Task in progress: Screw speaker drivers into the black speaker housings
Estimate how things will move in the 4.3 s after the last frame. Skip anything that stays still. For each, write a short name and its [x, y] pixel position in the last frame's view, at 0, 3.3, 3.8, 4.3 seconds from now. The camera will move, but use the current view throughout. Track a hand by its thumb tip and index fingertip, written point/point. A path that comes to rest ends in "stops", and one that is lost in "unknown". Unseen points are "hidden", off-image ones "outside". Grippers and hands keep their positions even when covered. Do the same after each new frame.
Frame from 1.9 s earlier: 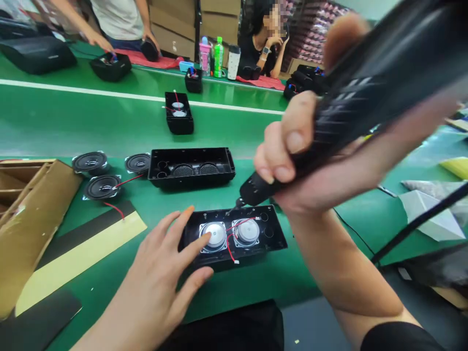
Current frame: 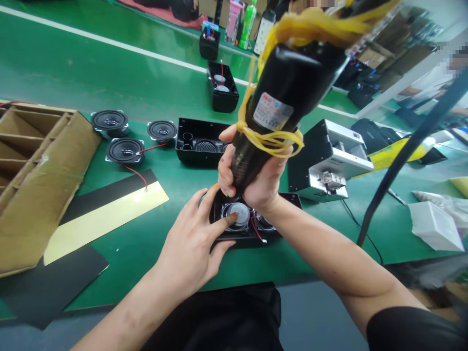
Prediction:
black electric screwdriver: [274, 107] hidden hidden outside
left hand: [230, 235]/[236, 217] [260, 237]/[271, 218] stops

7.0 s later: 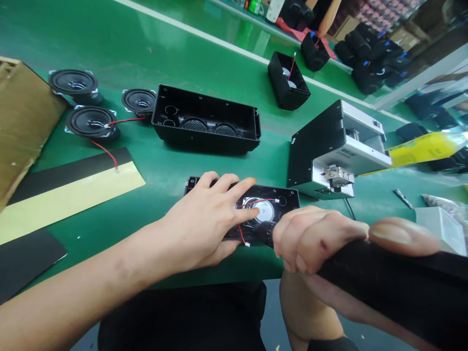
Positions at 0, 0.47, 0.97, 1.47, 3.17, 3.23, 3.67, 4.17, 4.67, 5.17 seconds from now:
black electric screwdriver: [388, 288] [385, 303] outside outside hidden hidden [413, 251] hidden [392, 268] [387, 280]
left hand: [240, 238]/[255, 214] [243, 236]/[254, 217] [248, 241]/[239, 232] [231, 202]/[232, 205] [225, 242]/[232, 206] stops
right hand: [366, 247]/[325, 267] [341, 269]/[294, 287] unknown

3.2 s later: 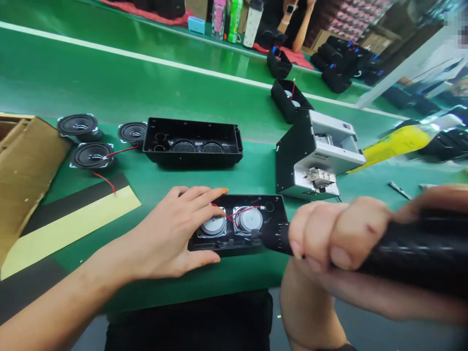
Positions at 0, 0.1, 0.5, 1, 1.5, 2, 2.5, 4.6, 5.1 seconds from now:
black electric screwdriver: [402, 252] [375, 247] [334, 241] [314, 263] [311, 257] [307, 266] outside [228, 276] [208, 251]
black speaker housing: [234, 224] [232, 224] [227, 224] [226, 226] [224, 227] [226, 227] [232, 222] [215, 224] [215, 223]
left hand: [216, 253]/[221, 218] [216, 253]/[221, 218] [218, 248]/[221, 218] [216, 250]/[221, 220] [218, 250]/[222, 220] [218, 251]/[222, 220] [213, 242]/[221, 219] [204, 249]/[215, 218] [203, 251]/[217, 217]

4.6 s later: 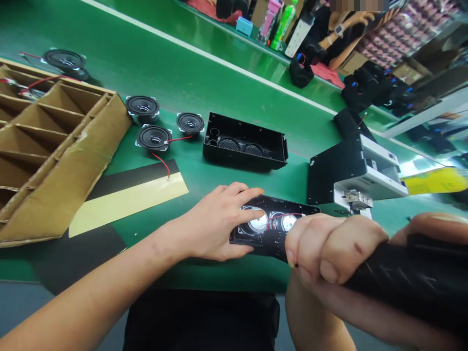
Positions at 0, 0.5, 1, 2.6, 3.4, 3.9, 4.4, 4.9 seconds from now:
black electric screwdriver: [395, 278] [384, 258] [367, 274] hidden hidden hidden hidden hidden
black speaker housing: [272, 225] [270, 224] [269, 225] [293, 217] [225, 47] [237, 61] stops
round speaker driver with red wire: [66, 62] [66, 62] [66, 62] [66, 62] [66, 62] [130, 53] hidden [331, 121]
left hand: [250, 245]/[261, 218] [249, 247]/[263, 217] [251, 249]/[262, 220] [237, 265]/[244, 214] [214, 78]/[205, 70] [148, 82]/[139, 77] [197, 91]/[204, 49] [221, 115]/[241, 67]

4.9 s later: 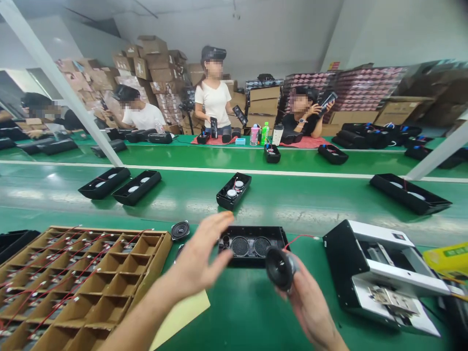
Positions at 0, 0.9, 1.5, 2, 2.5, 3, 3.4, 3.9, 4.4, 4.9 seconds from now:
round speaker driver with red wire: [280, 268] [286, 302] outside [290, 320] [281, 323] [278, 321] [280, 318] [280, 318] [272, 322] [268, 322]
round speaker driver with red wire: hidden [191, 219] [186, 336] [236, 333] [252, 331] stops
left hand: [223, 249]/[231, 218] [203, 216]/[189, 216] [187, 303]/[198, 308] [237, 348]/[239, 313] [252, 348]/[249, 332] [245, 349]/[249, 326] [243, 346]/[250, 320] [241, 349]/[250, 323] [245, 349]/[248, 315] [244, 342]/[247, 314]
right hand: [294, 266]/[279, 252] [289, 294]/[276, 293] outside [300, 334]/[287, 301] [289, 336]/[277, 315] [286, 334]/[272, 310] [288, 338]/[276, 306] [291, 338]/[280, 308] [272, 307]/[285, 314] [271, 302]/[277, 308]

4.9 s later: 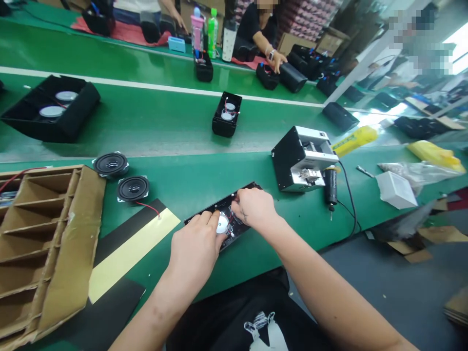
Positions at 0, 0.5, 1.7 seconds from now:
right hand: [236, 201]/[240, 205] [244, 194]/[243, 197] [250, 216]/[238, 200]

